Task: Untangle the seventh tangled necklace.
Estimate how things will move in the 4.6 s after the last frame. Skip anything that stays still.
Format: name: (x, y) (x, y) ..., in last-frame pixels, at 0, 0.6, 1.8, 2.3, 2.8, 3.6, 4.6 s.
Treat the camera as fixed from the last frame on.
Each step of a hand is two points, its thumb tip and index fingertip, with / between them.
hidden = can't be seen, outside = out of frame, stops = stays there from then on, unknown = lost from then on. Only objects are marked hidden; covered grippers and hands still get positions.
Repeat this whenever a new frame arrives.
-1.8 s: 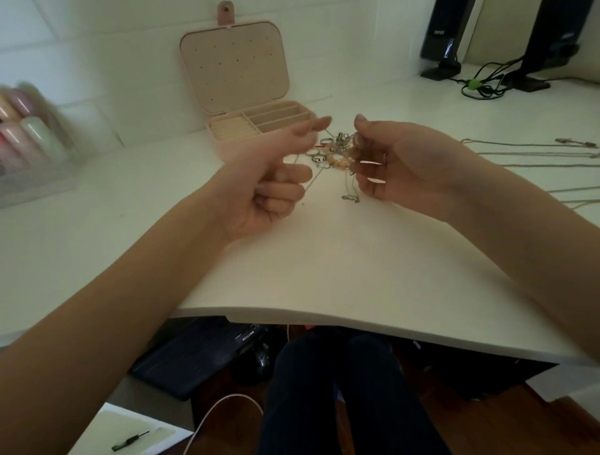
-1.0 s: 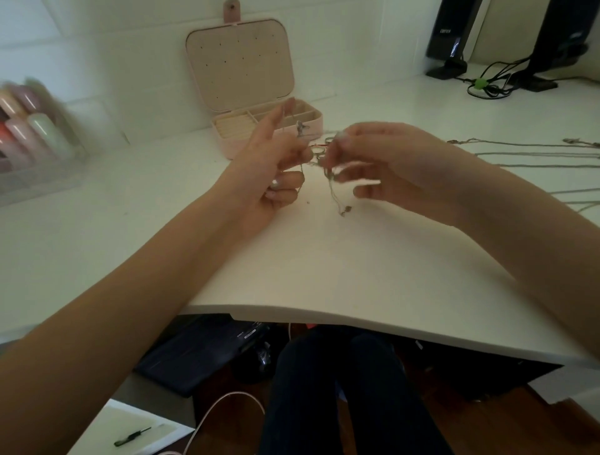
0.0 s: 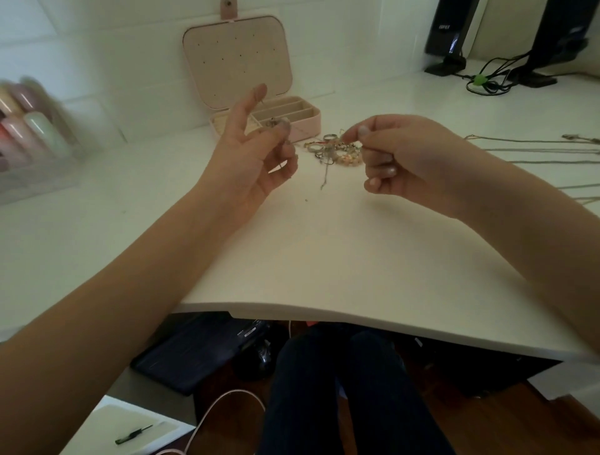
thin tangled chain necklace with pendants: (314, 148) (309, 174) (315, 165) (319, 178) (310, 169) (309, 166) (316, 145)
left hand: (292, 125)/(273, 86) (317, 138)/(317, 110) (310, 126)/(316, 145) (330, 150)/(333, 178) (319, 136)/(321, 167) (316, 129)/(295, 161) (311, 141)/(291, 168)
right hand: (355, 134)/(340, 144) (314, 152)/(310, 164) (332, 132)/(336, 144) (353, 104)/(353, 121) (369, 89)/(361, 100) (337, 158)/(352, 155) (411, 73)/(433, 98)

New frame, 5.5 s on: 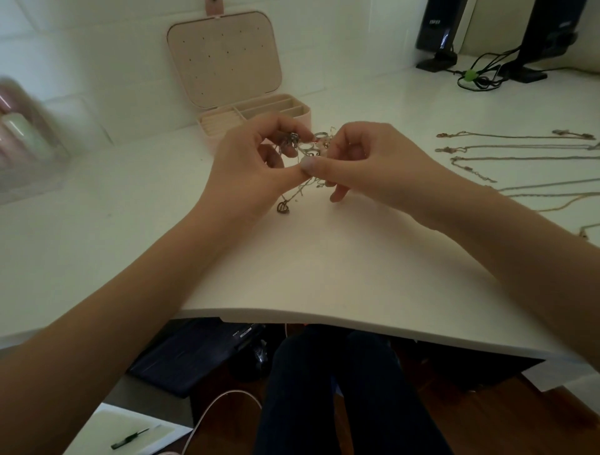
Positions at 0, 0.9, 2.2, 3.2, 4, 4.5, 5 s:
thin tangled chain necklace with pendants: (298, 174) (307, 168) (320, 163) (316, 175) (318, 179) stops
left hand: (316, 164)/(312, 138) (269, 112)/(282, 137) (305, 145)/(280, 94) (310, 158)/(313, 119) (306, 169)/(311, 165) (314, 155)/(314, 163) (317, 155)/(312, 162)
right hand: (299, 158)/(322, 165) (316, 141)/(303, 143) (323, 148)/(313, 150) (311, 161)/(320, 153) (314, 158)/(317, 164) (316, 158)/(321, 152) (319, 157)/(316, 169)

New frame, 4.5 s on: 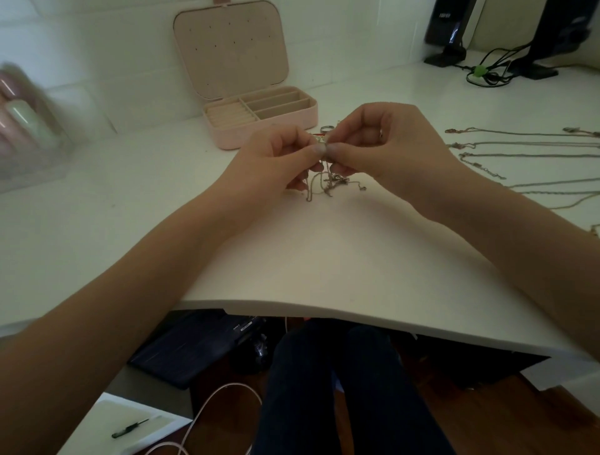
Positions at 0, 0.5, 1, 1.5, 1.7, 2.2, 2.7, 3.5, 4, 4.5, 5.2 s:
left hand: (322, 148)/(323, 156) (325, 148)/(320, 154) (321, 143)/(319, 155) (334, 156)/(333, 152) (338, 155)/(333, 160) (311, 150)/(300, 152) (316, 149)/(331, 136) (322, 167)/(334, 152) (328, 171)/(327, 166) (314, 165)/(324, 164) (318, 156)/(321, 162)
right hand: (324, 151)/(329, 145) (328, 150)/(324, 162) (346, 160)/(350, 162) (332, 147)/(331, 158) (331, 151)/(332, 162) (341, 105)/(365, 141) (333, 135)/(334, 127) (323, 162)/(329, 175) (325, 150)/(330, 172) (328, 146)/(327, 154) (328, 151)/(322, 154)

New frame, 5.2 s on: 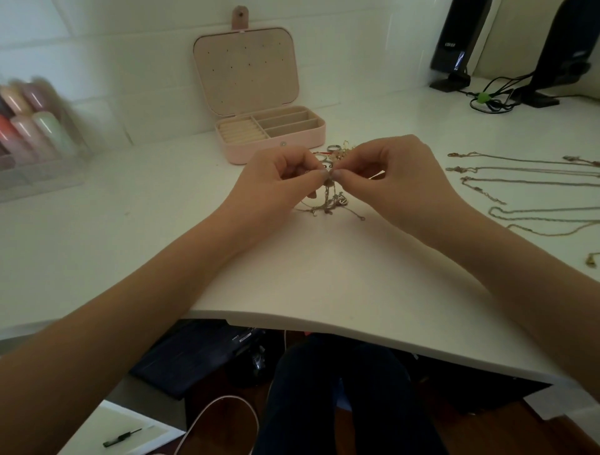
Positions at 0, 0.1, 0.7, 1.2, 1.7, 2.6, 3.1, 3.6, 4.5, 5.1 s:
left hand: (324, 175)/(327, 181) (322, 173)/(324, 179) (318, 172)/(320, 184) (326, 177)/(323, 189) (319, 174)/(320, 185) (315, 167)/(316, 175) (328, 169)/(324, 179) (326, 175)/(326, 181) (312, 158)/(315, 165) (324, 167)/(328, 178)
right hand: (334, 171)/(328, 173) (336, 169)/(330, 170) (332, 176)/(326, 175) (337, 172)/(336, 175) (335, 161)/(340, 160) (313, 160)/(322, 184) (326, 171)/(326, 175) (336, 171)/(338, 177) (323, 169)/(326, 171) (338, 153)/(338, 162)

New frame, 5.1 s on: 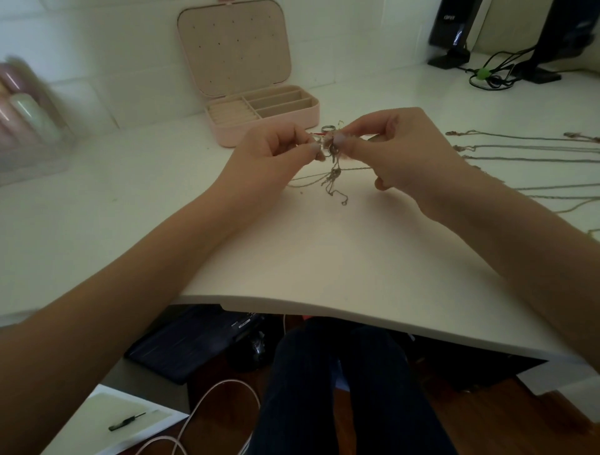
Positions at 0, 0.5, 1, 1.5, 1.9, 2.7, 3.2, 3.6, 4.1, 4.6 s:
thin tangled chain necklace with pendants: (331, 167) (328, 160) (327, 162) (332, 155) (329, 152) (329, 158) (312, 115) (318, 146) (309, 148) (313, 150)
left hand: (317, 146)/(321, 158) (310, 138)/(324, 153) (276, 101)/(277, 148) (271, 71)/(278, 121) (310, 101)/(311, 146) (334, 145)/(323, 146) (292, 122)/(292, 134) (251, 81)/(271, 124) (252, 80)/(295, 108) (262, 74)/(301, 110)
right hand: (331, 132)/(332, 141) (348, 123)/(342, 122) (338, 128)/(371, 151) (347, 136)/(370, 164) (341, 117)/(342, 123) (329, 149)/(323, 91) (368, 112)/(340, 77) (378, 145)/(345, 128) (349, 169)/(326, 171) (332, 145)/(331, 158)

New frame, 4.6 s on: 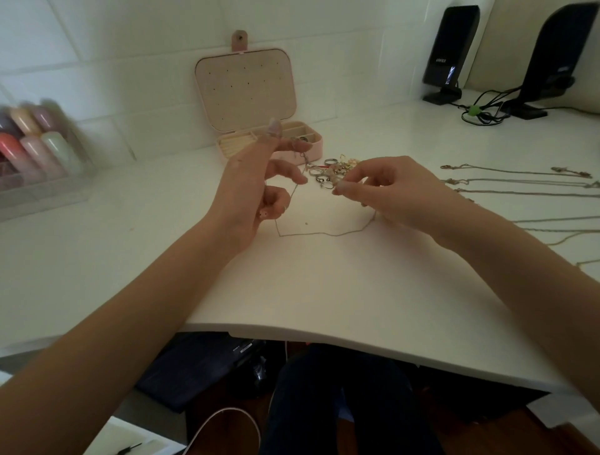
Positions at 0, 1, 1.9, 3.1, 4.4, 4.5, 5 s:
thin tangled chain necklace with pendants: (317, 186) (312, 190) (318, 190) (311, 180) (310, 182) (309, 181) (304, 179)
left hand: (272, 121)/(307, 151) (299, 126)/(328, 157) (285, 122)/(318, 148) (276, 121)/(317, 137) (287, 124)/(322, 136) (283, 122)/(323, 136) (270, 118)/(311, 131)
right hand: (334, 181)/(333, 193) (321, 172)/(321, 177) (327, 175)/(326, 179) (349, 138)/(356, 168) (323, 168)/(363, 164) (329, 169)/(364, 160) (326, 201)/(356, 182)

